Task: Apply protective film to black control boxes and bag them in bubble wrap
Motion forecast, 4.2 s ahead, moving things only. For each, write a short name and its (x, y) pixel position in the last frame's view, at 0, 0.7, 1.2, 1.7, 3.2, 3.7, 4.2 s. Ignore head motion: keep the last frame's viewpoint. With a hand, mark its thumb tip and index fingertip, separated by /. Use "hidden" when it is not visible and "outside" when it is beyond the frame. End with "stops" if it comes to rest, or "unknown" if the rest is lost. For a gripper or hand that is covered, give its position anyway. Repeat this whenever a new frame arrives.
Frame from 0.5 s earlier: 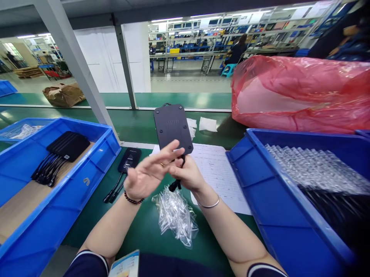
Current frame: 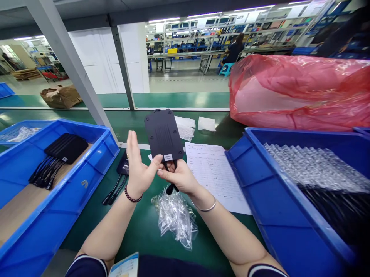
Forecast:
black control box with cables: (164, 135) (144, 144) (141, 164) (150, 175) (153, 180) (147, 177) (137, 167)
green utility knife: hidden hidden (190, 183) (178, 157) (167, 161) hidden hidden
left hand: (162, 156)/(140, 131) (127, 141)/(150, 133) (129, 156)/(147, 154) (139, 164)/(157, 166) (146, 172)/(158, 176) (131, 167)/(154, 173) (145, 172)/(138, 156)
right hand: (157, 174)/(155, 160) (152, 179)/(157, 148) (180, 175)/(179, 171) (171, 154)/(168, 155) (163, 159)/(159, 159) (162, 157)/(161, 159) (169, 158)/(167, 157)

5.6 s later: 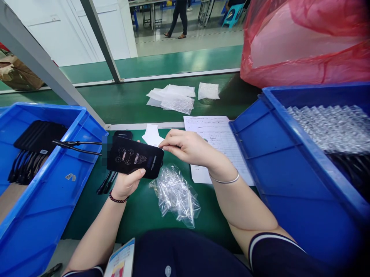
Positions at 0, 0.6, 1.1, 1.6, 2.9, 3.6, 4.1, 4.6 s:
black control box with cables: (136, 158) (135, 158) (139, 162) (144, 167) (129, 167) (124, 169) (126, 173) (127, 177)
green utility knife: (172, 148) (173, 150) (166, 147) hidden hidden (178, 164) (182, 161) (205, 148)
clear protective film: hidden hidden hidden (148, 164) (131, 173) (140, 182) (152, 178) (184, 184)
right hand: (166, 146)/(160, 150) (161, 158)/(164, 147) (152, 146)/(158, 146) (161, 138)/(163, 143) (152, 165)/(145, 168) (168, 171)/(159, 183) (177, 167)/(170, 167) (204, 129)/(189, 136)

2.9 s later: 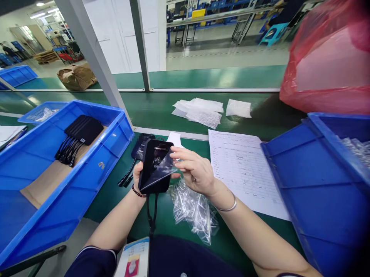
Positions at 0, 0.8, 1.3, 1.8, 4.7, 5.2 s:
black control box with cables: (156, 166) (151, 167) (155, 170) (157, 174) (156, 146) (159, 142)
green utility knife: hidden (205, 174) (210, 171) (240, 162) (209, 184) (209, 184)
clear protective film: (162, 171) (171, 179) (182, 179) (217, 190) hidden hidden
bubble wrap bag: hidden hidden hidden hidden (214, 103) (170, 101)
left hand: (142, 160)/(162, 151) (136, 161)/(162, 152) (139, 165)/(169, 156) (141, 167)/(174, 163) (146, 136)/(158, 123) (149, 143)/(162, 120)
right hand: (181, 168)/(176, 169) (198, 176)/(192, 184) (210, 173)/(203, 172) (245, 143)/(226, 147) (242, 121)/(228, 133) (187, 188)/(173, 183)

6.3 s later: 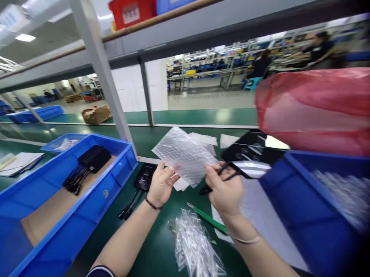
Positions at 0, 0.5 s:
black control box with cables: (254, 153) (183, 152)
bubble wrap bag: (185, 155) (138, 145)
left hand: (175, 168)/(170, 158) (139, 150)/(137, 153)
right hand: (206, 166)/(219, 165) (192, 177)/(193, 189)

